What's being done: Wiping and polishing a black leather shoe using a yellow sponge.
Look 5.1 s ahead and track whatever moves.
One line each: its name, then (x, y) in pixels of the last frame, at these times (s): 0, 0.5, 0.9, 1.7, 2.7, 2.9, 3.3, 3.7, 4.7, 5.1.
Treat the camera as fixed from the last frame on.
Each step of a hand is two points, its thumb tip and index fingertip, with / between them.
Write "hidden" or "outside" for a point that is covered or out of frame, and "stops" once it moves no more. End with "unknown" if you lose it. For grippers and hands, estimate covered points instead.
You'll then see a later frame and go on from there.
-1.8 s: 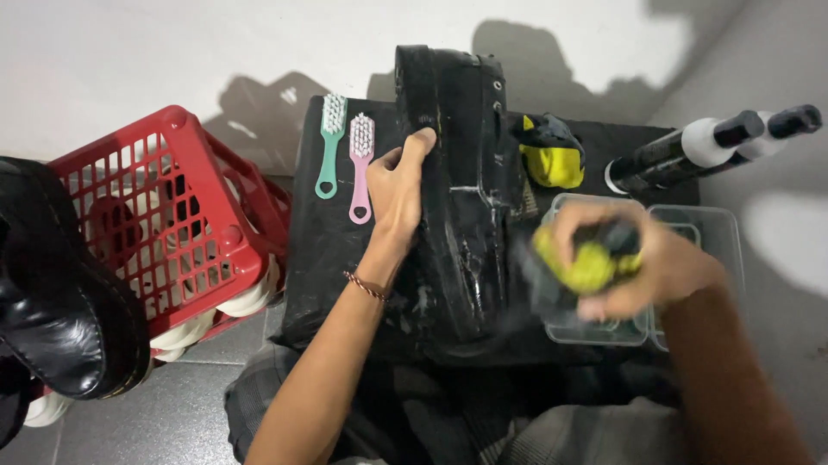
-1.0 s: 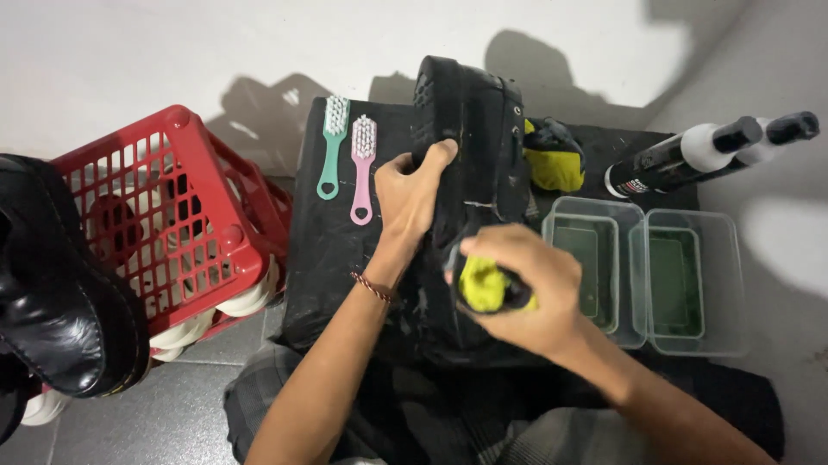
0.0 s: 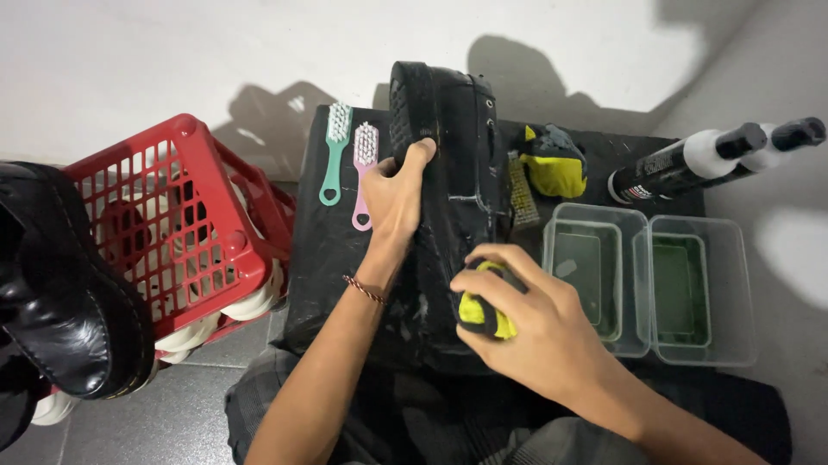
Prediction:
black leather lace-up shoe: (455, 204) (459, 206) (444, 196) (453, 204) (462, 209) (460, 208) (457, 208) (435, 191) (434, 190) (442, 187)
yellow and grey sponge cloth: (488, 305) (544, 256) (491, 310) (500, 207) (529, 210) (526, 201) (479, 292) (477, 355) (565, 281) (564, 188)
left hand: (430, 144)/(409, 183) (440, 147)/(429, 178) (413, 136)/(412, 163) (435, 145)/(417, 180) (444, 150)/(411, 187) (441, 151)/(415, 188) (436, 150)/(430, 178) (386, 129)/(399, 163) (382, 130)/(409, 129) (373, 109)/(422, 121)
right hand: (462, 320)/(458, 291) (509, 257)/(503, 243) (468, 329)/(457, 320) (510, 254)/(485, 164) (487, 225)/(501, 193) (491, 201)/(511, 190) (446, 291)/(456, 283) (459, 375)/(467, 366) (575, 287)/(531, 267) (575, 169)/(564, 152)

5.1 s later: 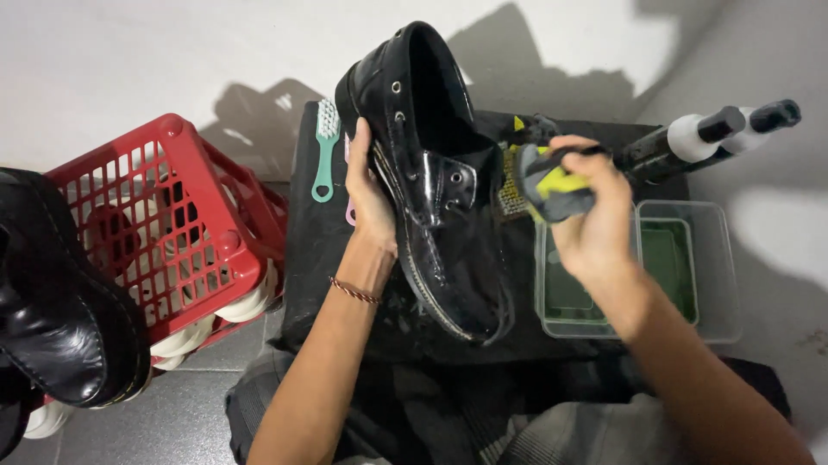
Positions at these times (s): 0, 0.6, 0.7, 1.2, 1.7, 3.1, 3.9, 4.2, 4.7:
black leather lace-up shoe: (436, 183) (429, 224) (438, 230) (441, 206) (451, 182) (442, 185) (443, 181) (455, 186) (446, 176)
yellow and grey sponge cloth: (556, 181) (561, 160) (554, 149) (535, 190) (551, 162) (560, 195) (556, 209) (553, 185) (548, 252)
left hand: (364, 107)/(414, 117) (370, 121)/(418, 122) (369, 124)/(420, 128) (376, 124)/(436, 149) (437, 155)/(428, 137) (410, 161)/(418, 168) (400, 152)/(427, 145) (419, 169)/(442, 162) (409, 149)/(432, 152)
right hand: (567, 161)/(555, 145) (550, 146)/(560, 120) (532, 151)/(565, 111) (495, 188)/(518, 158) (531, 145)/(552, 126) (558, 189)/(543, 170) (585, 195)/(547, 182) (555, 158)/(543, 157) (564, 248)/(541, 191)

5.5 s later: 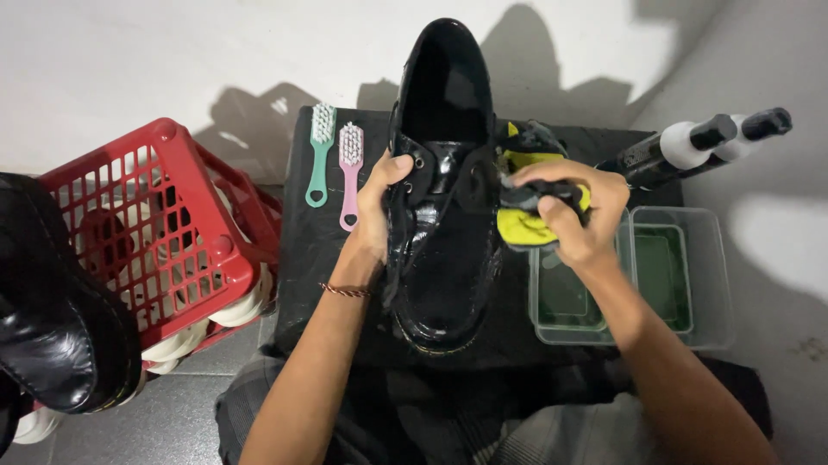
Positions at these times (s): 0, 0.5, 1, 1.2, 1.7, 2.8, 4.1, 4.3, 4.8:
black leather lace-up shoe: (444, 189) (436, 178) (441, 184) (429, 178) (430, 176) (434, 176) (426, 185) (427, 187) (429, 194)
yellow and grey sponge cloth: (537, 211) (543, 313) (532, 152) (519, 163) (516, 313) (495, 341) (554, 192) (527, 216) (543, 211)
left hand: (410, 162)/(422, 146) (391, 151)/(410, 153) (396, 155)/(425, 151) (384, 148)/(414, 144) (384, 148)/(411, 152) (390, 154)/(405, 176) (382, 148)/(413, 161) (390, 159)/(416, 156) (390, 164)/(408, 161)
right hand: (538, 198)/(522, 180) (533, 304)/(495, 316) (554, 149)/(534, 123) (503, 195)/(512, 143) (530, 334)/(505, 333) (491, 383)/(478, 351) (526, 212)/(581, 139) (506, 227)/(515, 187) (550, 193)/(545, 172)

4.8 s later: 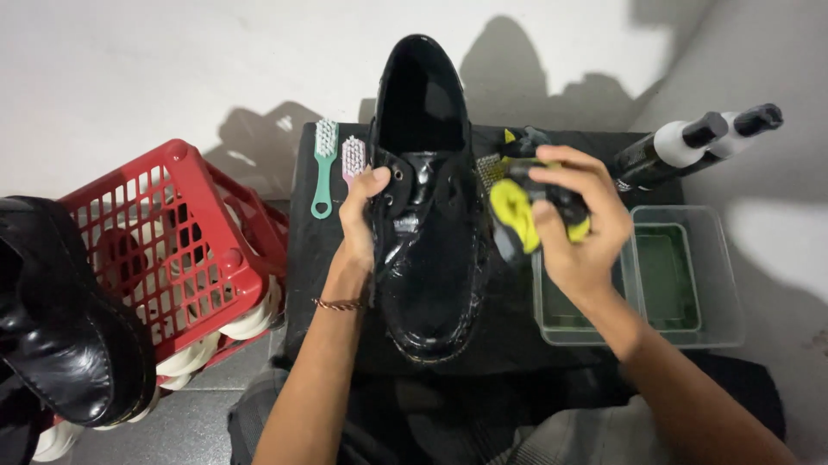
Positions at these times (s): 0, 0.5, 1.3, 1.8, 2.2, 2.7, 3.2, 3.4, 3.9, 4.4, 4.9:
yellow and grey sponge cloth: (533, 211) (508, 203) (521, 265) (499, 237) (458, 311) (527, 267) (515, 266) (510, 311) (525, 220) (532, 287) (524, 232)
left hand: (387, 174)/(404, 170) (383, 175)/(392, 169) (371, 164)/(377, 187) (373, 162)/(385, 180) (378, 166)/(392, 174) (382, 163)/(412, 158) (376, 160)/(402, 165) (382, 156)/(408, 164) (390, 163)/(399, 148) (387, 165)/(378, 150) (397, 158)/(395, 137)
right hand: (538, 193)/(534, 174) (472, 224)/(494, 176) (507, 277)/(511, 219) (516, 206)/(500, 198) (402, 362)/(429, 278) (511, 273)/(520, 226) (486, 281)/(480, 243) (493, 337)/(467, 308) (500, 210)/(496, 195) (504, 300)/(489, 284) (498, 222)/(496, 219)

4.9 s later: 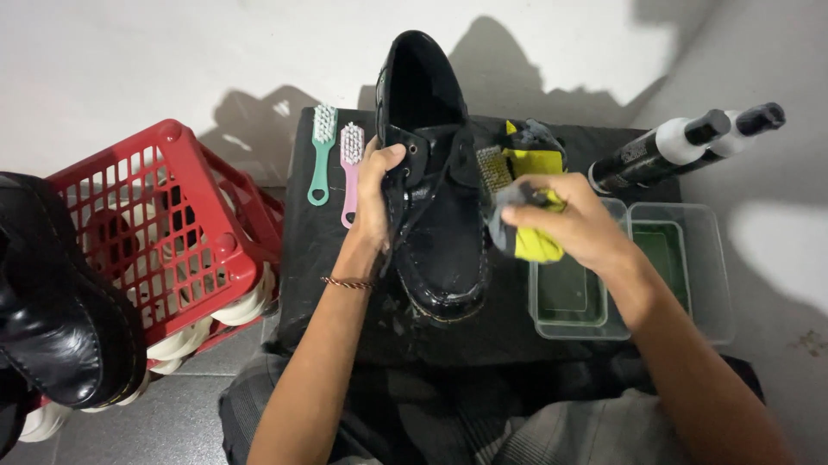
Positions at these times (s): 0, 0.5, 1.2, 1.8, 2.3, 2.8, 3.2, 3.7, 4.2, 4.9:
yellow and grey sponge cloth: (528, 225) (543, 223) (535, 261) (537, 279) (492, 305) (536, 277) (480, 306) (490, 264) (504, 218) (500, 210)
left hand: (403, 146)/(400, 125) (406, 147)/(397, 126) (411, 147)/(395, 124) (427, 154)/(400, 123) (430, 156)/(395, 124) (413, 155)/(396, 124) (419, 160)/(399, 125) (412, 153)/(387, 129) (407, 153)/(390, 128) (403, 154)/(406, 136)
right hand: (502, 214)/(500, 211) (528, 217)/(514, 213) (513, 255)/(504, 247) (507, 273)/(498, 273) (477, 295)/(461, 288) (520, 278)/(512, 258) (497, 295)/(467, 297) (514, 247)/(485, 259) (501, 198)/(505, 232) (504, 201)/(480, 238)

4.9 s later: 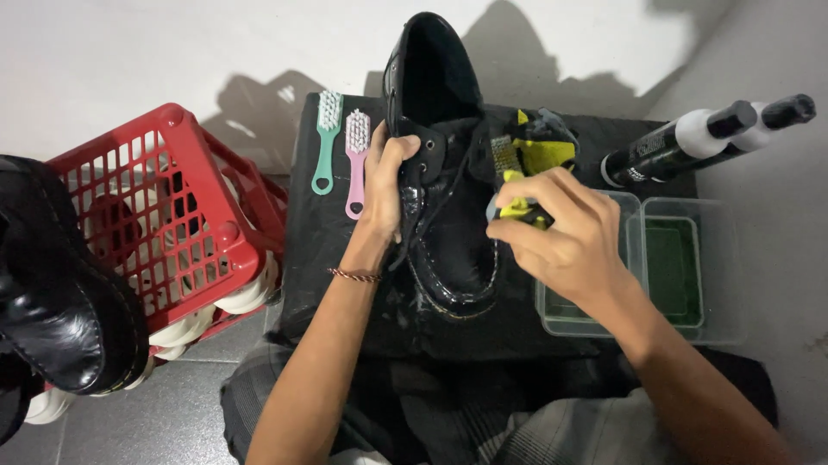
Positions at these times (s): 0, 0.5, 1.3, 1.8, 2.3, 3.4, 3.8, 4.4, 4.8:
black leather lace-up shoe: (444, 168) (438, 161) (434, 158) (422, 163) (434, 175) (443, 181) (445, 186) (450, 191) (421, 170)
yellow and grey sponge cloth: (514, 203) (508, 240) (579, 199) (531, 207) (572, 137) (551, 195) (553, 201) (563, 131) (531, 241)
left hand: (412, 142)/(415, 123) (416, 133)/(395, 112) (392, 128)/(411, 140) (375, 139)/(391, 147) (386, 151)/(406, 140) (406, 156)/(422, 154) (399, 163)/(420, 156) (407, 154)/(398, 184) (373, 140)/(390, 140)
right hand: (518, 193)/(492, 232) (529, 236)/(486, 275) (615, 180)/(596, 174) (512, 238)/(555, 194) (574, 150)/(606, 84) (552, 203)/(513, 187) (557, 217)/(516, 197) (557, 126)/(554, 84) (527, 260)/(500, 228)

